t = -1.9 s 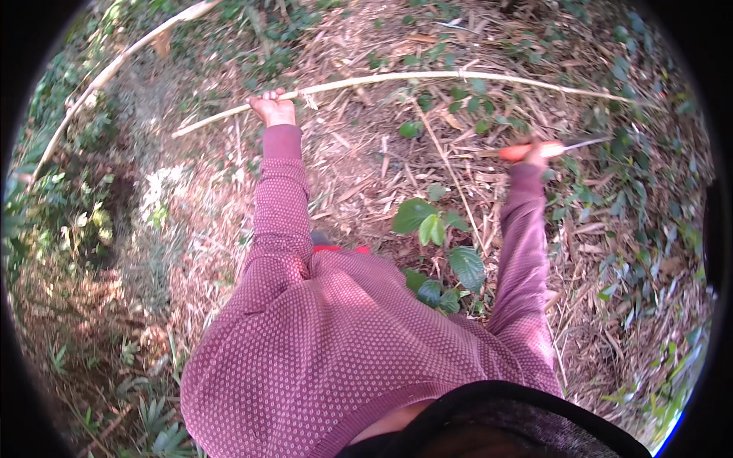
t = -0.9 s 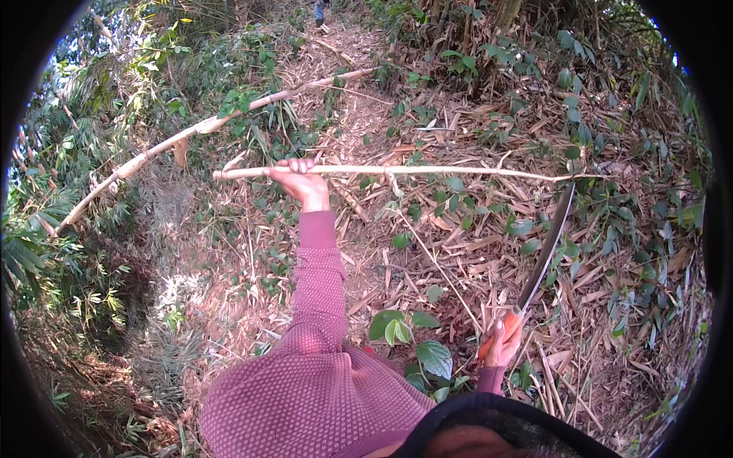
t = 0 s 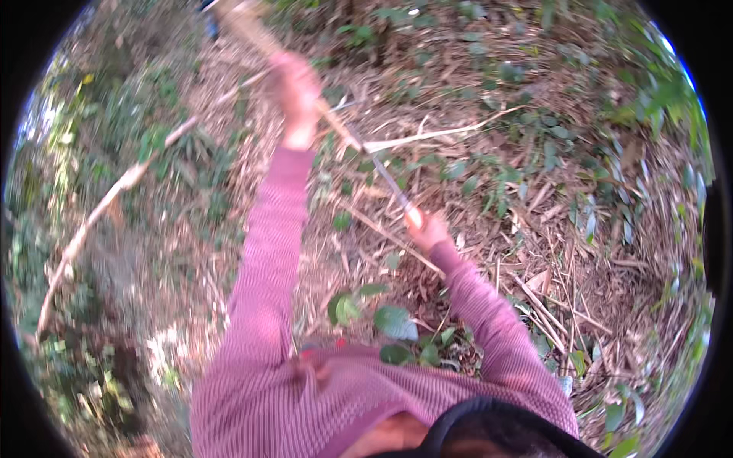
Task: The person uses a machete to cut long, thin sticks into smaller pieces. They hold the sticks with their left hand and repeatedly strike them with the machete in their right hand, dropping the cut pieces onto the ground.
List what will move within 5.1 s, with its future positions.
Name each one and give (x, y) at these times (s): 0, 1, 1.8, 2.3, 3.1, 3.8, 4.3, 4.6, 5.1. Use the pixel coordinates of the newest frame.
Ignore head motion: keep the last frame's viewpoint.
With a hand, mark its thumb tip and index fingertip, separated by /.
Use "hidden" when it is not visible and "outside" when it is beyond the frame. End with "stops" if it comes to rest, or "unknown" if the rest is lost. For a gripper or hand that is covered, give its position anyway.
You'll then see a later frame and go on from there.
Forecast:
machete with orange handle: (392, 185) (408, 244) (473, 225) (432, 320) (462, 304) (476, 297) (508, 237) (559, 123) (411, 221)
long pale stick: (338, 126) (324, 165) (416, 186) (484, 149) hidden hidden hidden hidden hidden
pale stick piece with side stub: hidden hidden hidden (491, 163) (491, 163) (409, 133) (375, 93) (364, 84) (362, 170)
left hand: (176, 73)/(225, 60) (212, 134)/(248, 141) (377, 124)/(394, 155) (375, 82)/(415, 109) (340, 217)/(347, 221) (328, 196)/(336, 193) (258, 126)/(281, 111) (243, 104)/(279, 87) (277, 87)/(311, 96)
right hand: (410, 206)/(416, 188) (407, 303)/(406, 292) (448, 311)/(455, 301) (434, 343)/(440, 337) (450, 340)/(453, 340) (460, 337)/(463, 336) (489, 298)/(493, 289) (522, 170)/(529, 156) (440, 219)/(449, 218)

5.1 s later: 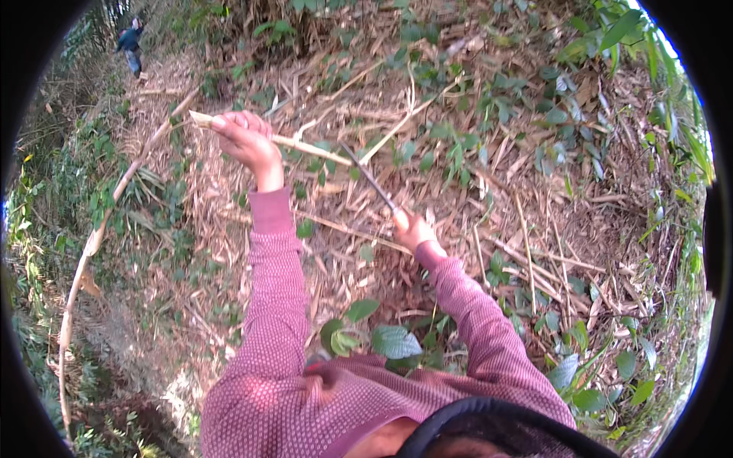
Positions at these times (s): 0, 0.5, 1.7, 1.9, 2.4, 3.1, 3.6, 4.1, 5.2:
machete with orange handle: (376, 187) (369, 235) (452, 173) (537, 149) (398, 283) (478, 273) (487, 271) (475, 234) (526, 214)
pale stick piece with side stub: (309, 149) (403, 76) (326, 162) (335, 151) (352, 124) hidden hidden hidden hidden
forked pale branch: hidden hidden hidden hidden (397, 190) (397, 190) (411, 174) (378, 141) (245, 119)
thin straight stick: (349, 231) (349, 231) (349, 231) (349, 231) (349, 231) (349, 231) (349, 231) (349, 231) (400, 297)
left hand: (183, 89)/(227, 86) (402, 75)/(405, 89) (239, 113)/(275, 125) (268, 98)/(301, 118) (190, 118)/(245, 123) (372, 210)/(375, 208) (403, 221)/(401, 222) (341, 194)/(336, 190) (296, 237)/(292, 230)
right hand: (407, 179)/(416, 175) (368, 261)/(370, 260) (436, 248)/(443, 233) (459, 223)/(467, 213) (409, 309)/(414, 312) (465, 319)/(467, 307) (464, 330)/(470, 324) (457, 300)/(460, 292) (464, 249)/(483, 235)

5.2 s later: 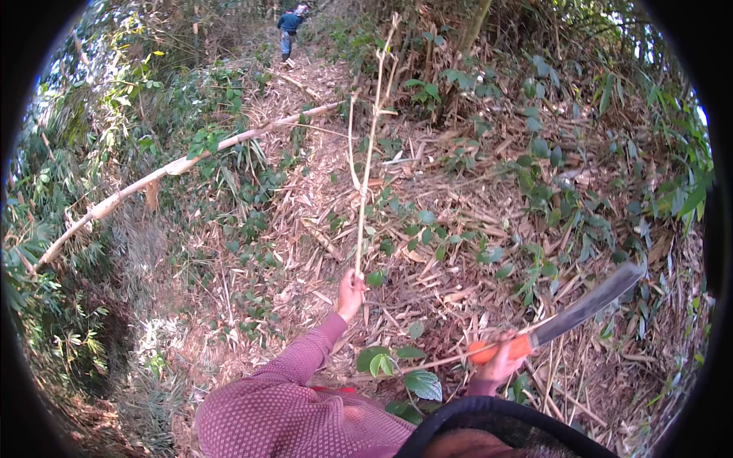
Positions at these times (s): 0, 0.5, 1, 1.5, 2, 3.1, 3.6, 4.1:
machete with orange handle: (567, 318) (657, 333) (666, 388) (524, 285) (464, 267) (403, 258) (447, 266) (494, 286)
forked pale branch: (369, 160) (283, 170) (434, 249) (492, 272) (464, 286) (385, 265) (347, 237) (306, 206)
thin straight stick: (429, 364) (524, 316) hidden hidden hidden hidden hidden hidden
left hand: (361, 279)/(360, 271) (287, 283)/(287, 281) (352, 313)/(358, 307) (437, 319)/(435, 325) (399, 338)/(404, 346) (326, 269)/(334, 270) unknown
right hand: (505, 337)/(525, 331) (624, 324)/(633, 329) (640, 383)/(645, 391) (495, 330)/(508, 324) (432, 303)/(443, 295) (387, 289)/(389, 285) (439, 348)/(437, 318) (465, 337)/(470, 314)

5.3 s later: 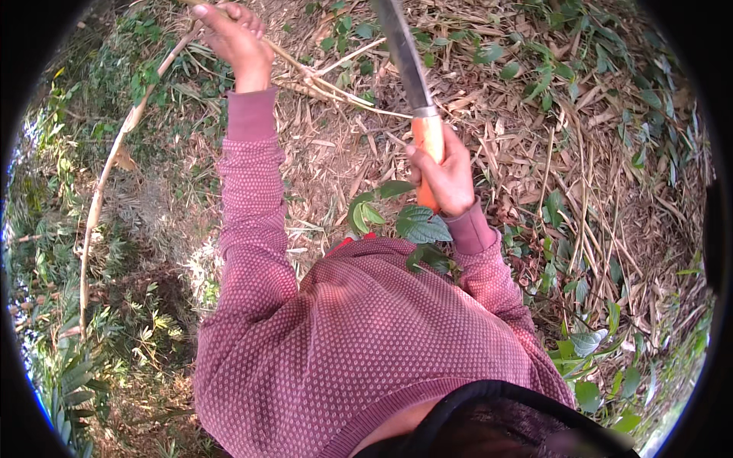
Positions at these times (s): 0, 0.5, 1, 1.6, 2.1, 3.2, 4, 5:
machete with orange handle: (415, 92) (357, 119) (363, 133) (501, 20) (381, 131) hidden (359, 45) (381, 141)
forked pale branch: (307, 73) (290, 76) (315, 74) (278, 55) (220, 38) (218, 47) (206, 67) (333, 70)
left hand: (191, 15)/(225, 16) (217, 23)/(254, 36) (229, 19)/(261, 25) (170, 54)/(200, 49) (100, 77)/(133, 56) (115, 60)/(149, 48) (60, 88)/(89, 75) (317, 28)/(331, 42)
right hand: (412, 140)/(421, 116) (376, 172)/(383, 150) (384, 175)/(392, 164) (438, 86)/(452, 67) (389, 177)/(390, 168) unknown

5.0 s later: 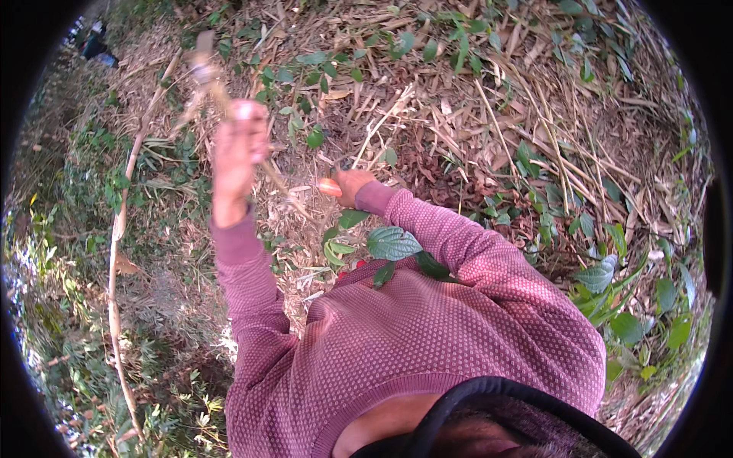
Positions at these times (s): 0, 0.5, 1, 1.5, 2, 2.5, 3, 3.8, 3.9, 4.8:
machete with orange handle: (338, 177) (288, 164) (304, 197) (271, 185) (358, 152) (399, 167) (397, 129) (389, 35) (386, 23) (378, 12)
forked pale branch: (254, 147) (273, 233) (205, 347) (289, 230) (214, 146) hidden hidden hidden hidden hidden
left hand: (224, 117)/(242, 122) (235, 268)/(237, 266) (165, 352)/(169, 345) (294, 239)/(294, 225) (230, 159)/(222, 143) (496, 263)/(511, 240) (250, 331)/(252, 325) (246, 189)/(248, 189) (223, 204)/(225, 202) (297, 53)/(299, 50)
right hand: (342, 198)/(343, 186) (327, 205)/(322, 192) (339, 225)/(337, 206) (300, 217)/(299, 215) (352, 183)/(355, 180) (394, 190)/(397, 187) (393, 151)/(395, 149) (390, 61)/(402, 57) (388, 45)/(401, 41) (391, 22)/(395, 20)

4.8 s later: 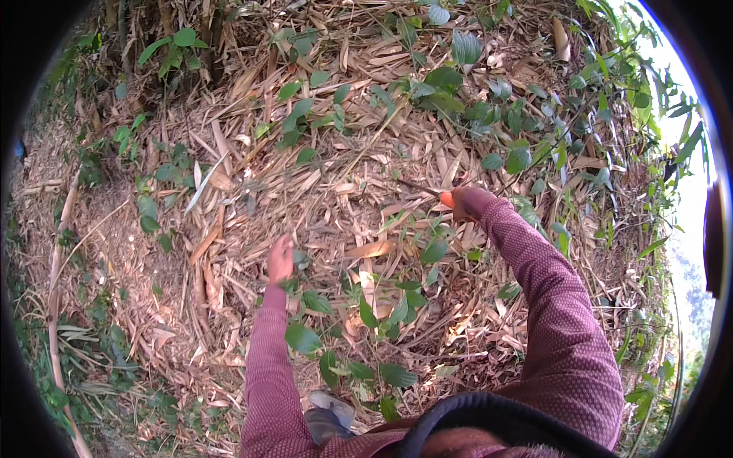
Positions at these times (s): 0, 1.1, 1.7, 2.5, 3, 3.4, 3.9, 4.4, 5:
machete with orange handle: (428, 190) hidden (407, 194) (430, 195) (432, 196) (437, 190) (433, 187) (437, 192) (432, 189)
thin leafy branch: (372, 140) (402, 142) (284, 215) (311, 205) (325, 219) (459, 143) (481, 187) (419, 178) (261, 191)
left hand: (288, 247)/(285, 238) (356, 229)/(346, 229) (245, 394)/(241, 392) (287, 406)/(284, 409) (288, 372)/(282, 368) (433, 259)/(426, 262) (455, 289)/(449, 296) (377, 294)/(370, 295) (218, 284)/(218, 276)
right hand: (459, 218)/(454, 207) (424, 210)/(426, 204) (442, 213)/(441, 203) (450, 218)/(448, 200) (447, 211)/(448, 203) (458, 194)/(467, 189) (455, 197)/(462, 190) (449, 207)/(454, 200) (428, 217)/(434, 210)

